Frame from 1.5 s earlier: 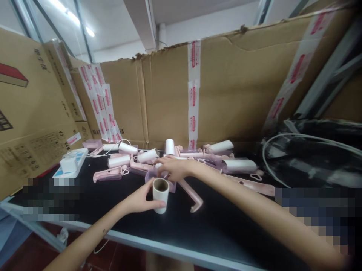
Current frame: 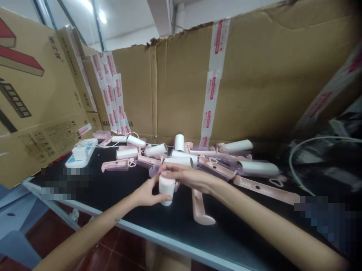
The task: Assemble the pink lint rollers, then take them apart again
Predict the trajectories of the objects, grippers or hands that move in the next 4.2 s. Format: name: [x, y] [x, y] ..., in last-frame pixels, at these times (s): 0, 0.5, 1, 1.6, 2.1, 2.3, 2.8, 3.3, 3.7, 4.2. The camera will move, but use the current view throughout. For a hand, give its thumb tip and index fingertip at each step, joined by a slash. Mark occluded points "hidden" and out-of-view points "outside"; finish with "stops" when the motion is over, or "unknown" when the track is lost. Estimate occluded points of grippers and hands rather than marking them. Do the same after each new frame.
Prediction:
white lint roll: [166, 191] [167, 192] [166, 192] [167, 192] [166, 192] [164, 191] [152, 166] [163, 183] [164, 191] [164, 183]
round pink end cap: [167, 179] [168, 180] [167, 179] [167, 181] [164, 179] [163, 182] [136, 167] hidden hidden hidden
left hand: [170, 197]/[170, 175] [170, 197]/[170, 177] [170, 197]/[169, 176] [170, 198]/[170, 183] [170, 198]/[168, 181] [167, 195]/[166, 176] [151, 178]/[157, 161] [169, 198]/[159, 166] [170, 200]/[168, 174] [170, 196]/[165, 169]
right hand: [162, 174]/[161, 175] [166, 172]/[159, 176] [163, 172]/[153, 169] [162, 174]/[155, 177] [162, 175]/[153, 176] [167, 166]/[157, 162] [175, 180]/[170, 179] [171, 167]/[163, 156] [161, 182]/[151, 171] [170, 173]/[162, 156]

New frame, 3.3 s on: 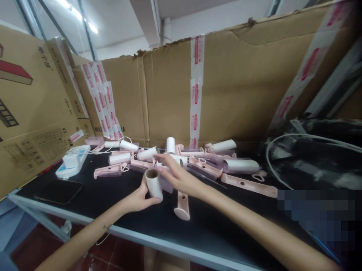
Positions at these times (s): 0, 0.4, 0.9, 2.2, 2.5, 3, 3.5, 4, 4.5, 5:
white lint roll: [154, 185] [155, 193] [155, 184] [219, 206] [227, 198] [202, 174] [181, 162] [190, 176] [196, 183] [194, 192]
pink roller frame: [183, 202] [183, 202] [183, 202] [183, 202] [183, 202] [183, 202] [210, 190] [222, 184] [222, 185] [214, 194]
round pink end cap: hidden hidden hidden hidden hidden [213, 193] [185, 178] hidden hidden hidden
round pink end cap: hidden hidden hidden hidden [229, 189] [190, 152] [188, 155] [186, 157] [193, 162] hidden
left hand: [160, 199]/[150, 169] [161, 201]/[159, 176] [161, 196]/[156, 170] [230, 211]/[221, 179] [235, 213]/[231, 179] [208, 173]/[196, 150] [184, 152]/[181, 151] [198, 160]/[189, 160] [206, 167]/[199, 166] [219, 205]/[204, 175]
right hand: [160, 168]/[152, 158] [150, 184]/[141, 174] [158, 174]/[151, 158] [218, 190]/[208, 176] [243, 191]/[242, 164] [208, 178]/[206, 177] [207, 170]/[211, 173] [217, 168]/[213, 165] [219, 169]/[217, 170] [213, 181]/[207, 176]

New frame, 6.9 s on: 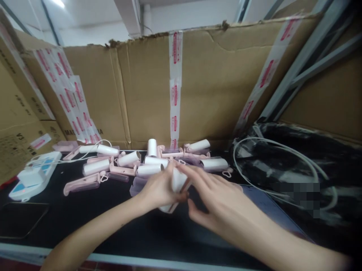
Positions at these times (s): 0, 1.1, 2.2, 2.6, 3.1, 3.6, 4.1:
white lint roll: [175, 187] [170, 192] [166, 213] [167, 218] [166, 216] stops
pink roller frame: [181, 193] [170, 180] [167, 202] [168, 207] [166, 205] [164, 204] [166, 209]
translucent purple roller cover: [139, 186] [164, 204] [165, 216] [167, 222] [166, 220] stops
translucent purple handle: hidden [172, 163] [172, 163] [177, 163] [122, 197] [137, 194] hidden
pink handle cap with loop: hidden hidden [178, 163] hidden hidden hidden [191, 163]
left hand: [186, 195]/[181, 168] [160, 211]/[147, 171] [155, 224]/[158, 188] [157, 225]/[160, 198] [156, 222]/[158, 192] [158, 221]/[156, 194] [192, 208]/[182, 183]
right hand: [197, 194]/[179, 166] [177, 176]/[170, 175] [189, 167]/[186, 166] [180, 170]/[186, 170] [167, 184]/[174, 187] [163, 180]/[169, 186] [189, 161]/[192, 165]

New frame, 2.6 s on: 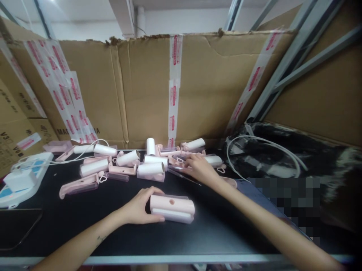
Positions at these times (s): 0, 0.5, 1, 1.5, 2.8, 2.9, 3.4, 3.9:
translucent purple handle: [184, 159] [164, 190] [164, 188] hidden [167, 187] [163, 188] [168, 192] hidden
pink handle cap with loop: hidden hidden hidden [192, 159] [176, 178] [176, 180] [174, 179] [172, 180]
left hand: [162, 222]/[163, 195] [161, 219]/[160, 189] [162, 218]/[158, 192] [200, 201]/[187, 178] [186, 186]/[177, 190] [185, 186]/[177, 187] [188, 186]/[178, 185] unknown
right hand: [180, 167]/[185, 167] [174, 180]/[180, 183] [167, 177]/[174, 183] [190, 158]/[192, 162] [183, 171]/[181, 172] [188, 173]/[181, 182] [185, 172]/[188, 183] [174, 180]/[170, 185]

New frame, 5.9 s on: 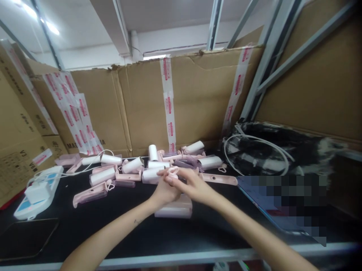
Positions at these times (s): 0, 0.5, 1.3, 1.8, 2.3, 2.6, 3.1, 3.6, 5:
white lint roll: [173, 212] [173, 212] [142, 231] [74, 182] [96, 174] [100, 174] [100, 174] [100, 174] hidden
pink roller frame: [175, 204] [175, 204] [141, 219] [71, 174] [94, 169] stops
translucent purple roller cover: [173, 215] [173, 215] [142, 235] [75, 186] hidden hidden hidden hidden hidden
translucent purple handle: hidden hidden [141, 209] [68, 161] [88, 159] [93, 158] stops
pink handle cap with loop: [172, 174] [175, 178] [143, 195] [65, 147] [84, 148] [89, 148] stops
white lint roll: [153, 175] [153, 175] [153, 175] [153, 175] [153, 175] [153, 175] [157, 174] [162, 160] [169, 199]
right hand: [167, 177]/[161, 177] [170, 182]/[163, 175] [209, 215]/[200, 205] [211, 216]/[201, 208] unknown

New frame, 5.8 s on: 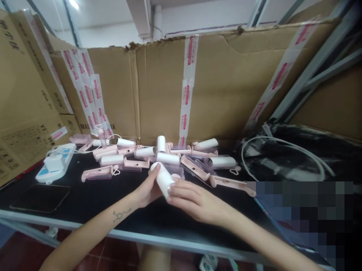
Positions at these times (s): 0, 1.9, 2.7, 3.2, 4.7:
white lint roll: [165, 181] [170, 193] [169, 193] [169, 190] [158, 173]
round pink end cap: hidden [171, 185] [169, 184] [169, 185] [150, 161]
pink roller frame: [196, 169] [196, 169] [196, 169] [196, 169] [185, 182]
left hand: [159, 165]/[168, 172] [181, 201]/[173, 177] [180, 198]/[174, 178] [179, 198]/[174, 180] [162, 165]/[153, 161]
right hand: [184, 202]/[170, 196] [173, 177]/[171, 181] [173, 188]/[162, 177] [173, 189]/[162, 180] [186, 159]/[179, 166]

